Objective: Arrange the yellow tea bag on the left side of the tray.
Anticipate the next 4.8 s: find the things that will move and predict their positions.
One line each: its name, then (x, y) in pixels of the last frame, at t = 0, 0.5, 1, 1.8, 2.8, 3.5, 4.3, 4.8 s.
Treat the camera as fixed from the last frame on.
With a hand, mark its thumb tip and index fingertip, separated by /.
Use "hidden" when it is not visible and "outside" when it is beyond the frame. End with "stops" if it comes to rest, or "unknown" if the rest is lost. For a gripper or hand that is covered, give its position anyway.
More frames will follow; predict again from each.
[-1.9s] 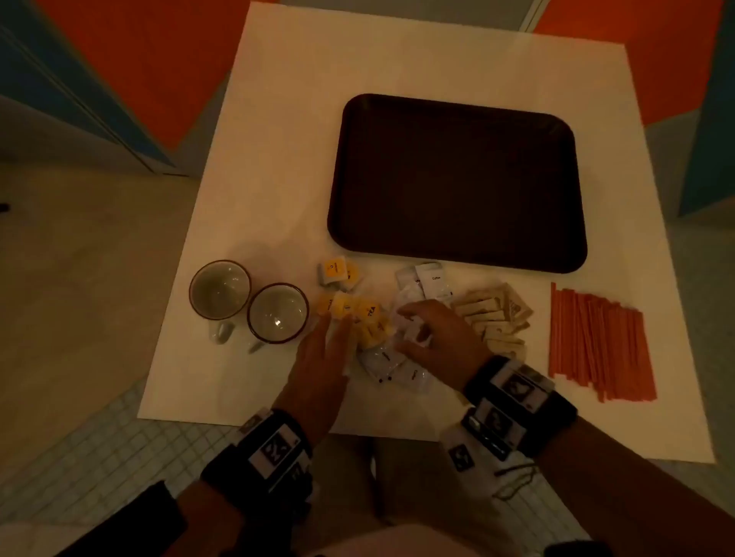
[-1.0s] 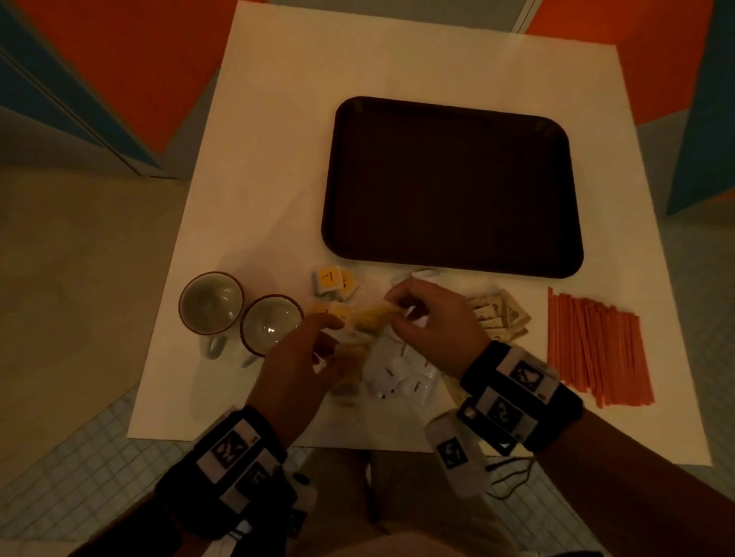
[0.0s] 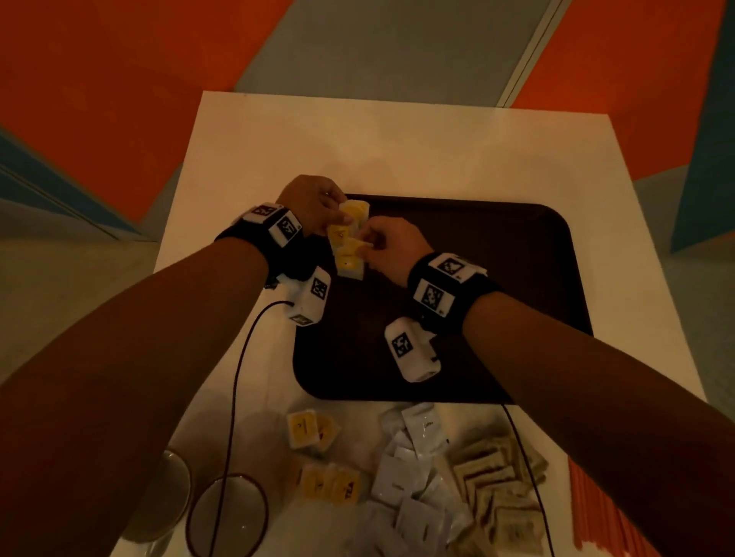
bunch of yellow tea bags: (349, 221) (345, 214) (339, 216) (333, 216) (330, 213) stops
yellow tea bag: (350, 258) (339, 247) (337, 246) (332, 250) (328, 249) (327, 256) stops
left hand: (351, 218)/(344, 208) (323, 231)/(316, 212) (328, 247)/(322, 219) (324, 249)/(316, 221) (321, 237)/(317, 220) (317, 230)/(305, 207) (317, 249)/(307, 231) (314, 215)/(308, 203)
right hand: (359, 245)/(357, 241) (357, 240)/(359, 222) (359, 240)/(353, 226) (341, 245)/(349, 244) (346, 248)/(333, 233) (352, 233)/(337, 210) (347, 254)/(339, 247) (341, 227)/(333, 214)

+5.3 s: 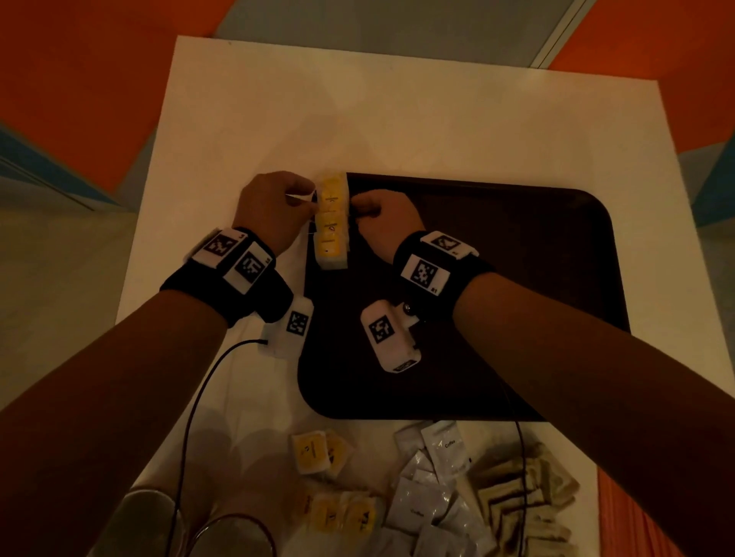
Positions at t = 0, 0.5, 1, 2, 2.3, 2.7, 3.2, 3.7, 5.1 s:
yellow tea bag: (332, 250) (333, 251) (334, 254) (336, 230) stops
yellow tea bag: hidden hidden outside outside outside outside outside (332, 271) (332, 267)
yellow tea bag: (362, 515) (362, 515) (362, 515) (362, 515) (362, 515) (349, 520) (382, 472) (366, 322) (331, 299)
left hand: (314, 198)/(310, 185) (324, 243)/(314, 226) (319, 261)/(319, 248) outside outside outside outside (327, 266)/(323, 254) (322, 271)/(317, 264)
right hand: (360, 222)/(347, 207) (349, 259)/(347, 239) (358, 277)/(346, 256) outside (366, 520)/(317, 480) (343, 511)/(309, 509) (385, 464)/(369, 450) (377, 305)/(370, 295) (356, 290)/(350, 272)

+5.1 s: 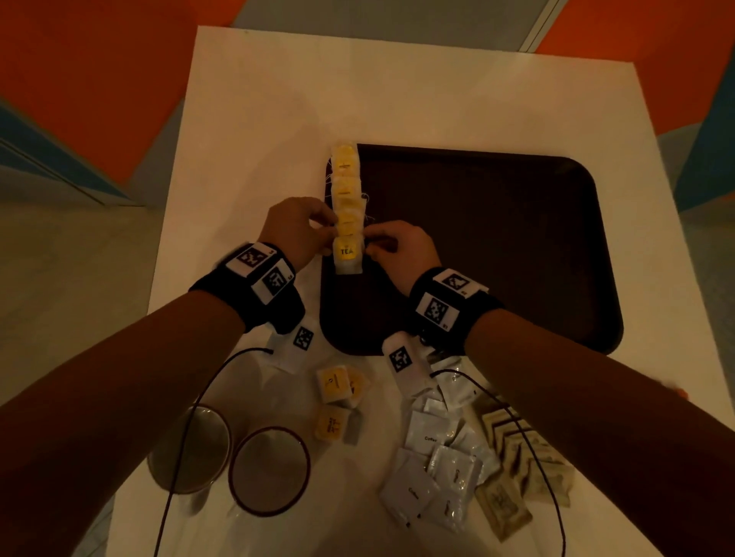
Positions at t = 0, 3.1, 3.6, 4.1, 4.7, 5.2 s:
pair of yellow tea bags: (341, 385) (357, 407) (364, 436) (365, 402) (349, 406) (347, 400)
right hand: (369, 245)/(363, 231) (369, 391)/(358, 390) (368, 432)/(356, 420) (398, 410)/(371, 369) (381, 421)/(373, 415) (369, 402)/(362, 383)

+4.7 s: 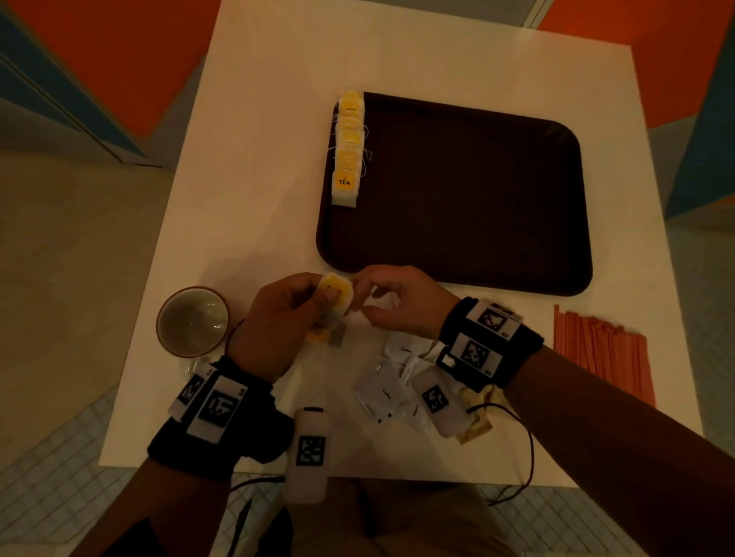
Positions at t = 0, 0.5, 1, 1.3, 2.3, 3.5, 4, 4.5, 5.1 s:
pair of yellow tea bags: (334, 294) (333, 284) (342, 275) (322, 272) (354, 197) (351, 198) (348, 198) stops
yellow tea bag: (327, 334) (327, 334) (327, 334) (327, 334) (386, 227) (343, 226) stops
left hand: (337, 287)/(347, 286) (330, 277)/(343, 275) (336, 282)/(331, 240) (314, 267)/(315, 257) (350, 187)/(346, 181) (326, 219)/(332, 201) (328, 202)/(328, 183) (329, 213)/(329, 199) (331, 194)/(331, 180)
right hand: (362, 314)/(355, 307) (352, 287)/(347, 271) (350, 266)/(348, 252) (354, 272)/(343, 258) (387, 228)/(387, 213) (357, 237)/(367, 224) (366, 223)/(357, 203) (368, 228)/(362, 209) (362, 215)/(356, 186)

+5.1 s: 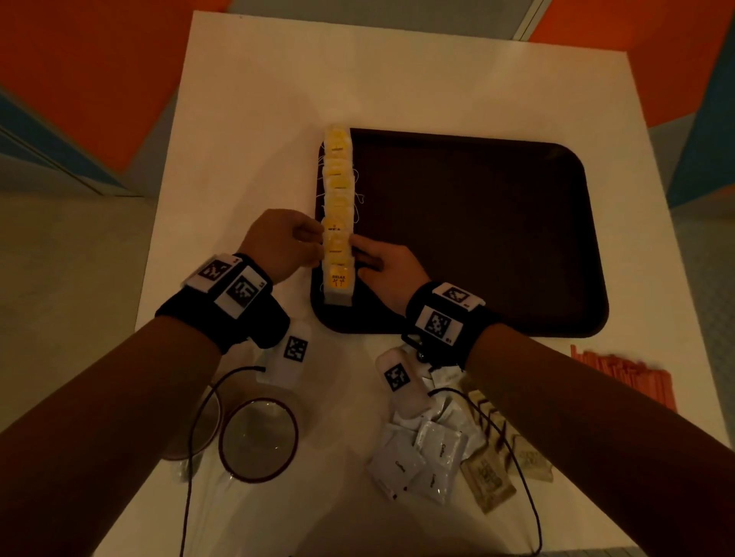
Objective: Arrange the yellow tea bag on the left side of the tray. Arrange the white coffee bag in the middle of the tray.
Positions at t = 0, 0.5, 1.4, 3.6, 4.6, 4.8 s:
white coffee bags: (396, 464) (396, 464) (396, 464) (396, 464) (421, 440) (426, 455)
white coffee bag: (439, 456) (439, 456) (439, 456) (440, 434) (477, 437) (446, 446)
left hand: (322, 250)/(321, 232) (312, 215)/(317, 198) (309, 256)/(314, 252) (398, 551)/(396, 525) (409, 414)/(418, 431) (422, 415)/(437, 438)
right hand: (358, 270)/(349, 236) (365, 247)/(351, 213) (370, 273)/(360, 252) (438, 452)/(441, 408) (490, 422)/(475, 405) (457, 420)/(438, 381)

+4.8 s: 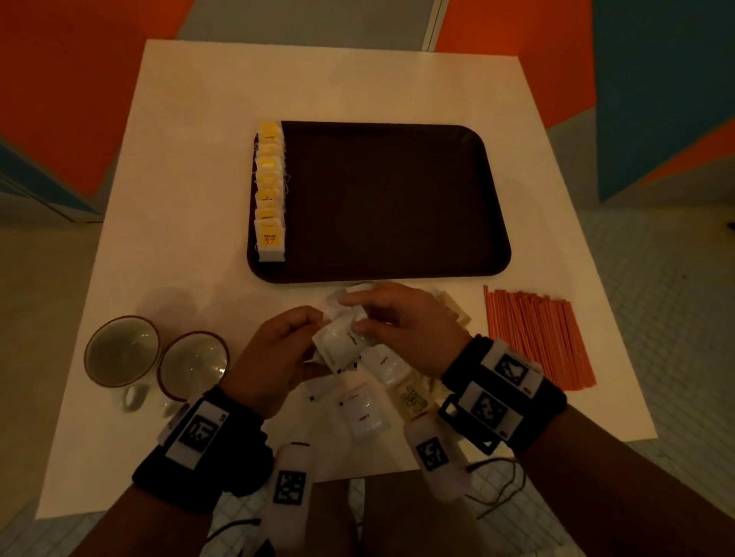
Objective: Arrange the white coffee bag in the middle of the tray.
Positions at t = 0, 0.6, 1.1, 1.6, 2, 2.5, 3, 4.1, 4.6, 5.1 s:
white coffee bags: (328, 348) (306, 360) (308, 371) (288, 361) (279, 342) (291, 318) (325, 302) (317, 301) (312, 280) (316, 282)
white coffee bags: (347, 337) (347, 337) (347, 337) (346, 329) (375, 300) (348, 328) (344, 335) (393, 297) (357, 306) (355, 311)
left hand: (328, 322)/(336, 331) (330, 349)/(344, 347) (311, 379)/(306, 348) (305, 368)/(296, 354) (303, 340)/(302, 335) (319, 307)/(336, 302) (332, 298)/(360, 291) (309, 272)/(338, 271) (337, 264)/(348, 276) (337, 267)/(341, 283)
right hand: (353, 318)/(336, 288) (348, 339)/(340, 300) (355, 402)/(350, 381) (345, 342)/(345, 335) (374, 310)/(369, 301) (359, 335)/(350, 321) (349, 326)/(341, 315) (394, 294)/(383, 282) (360, 309)/(351, 297) (359, 312)/(347, 299)

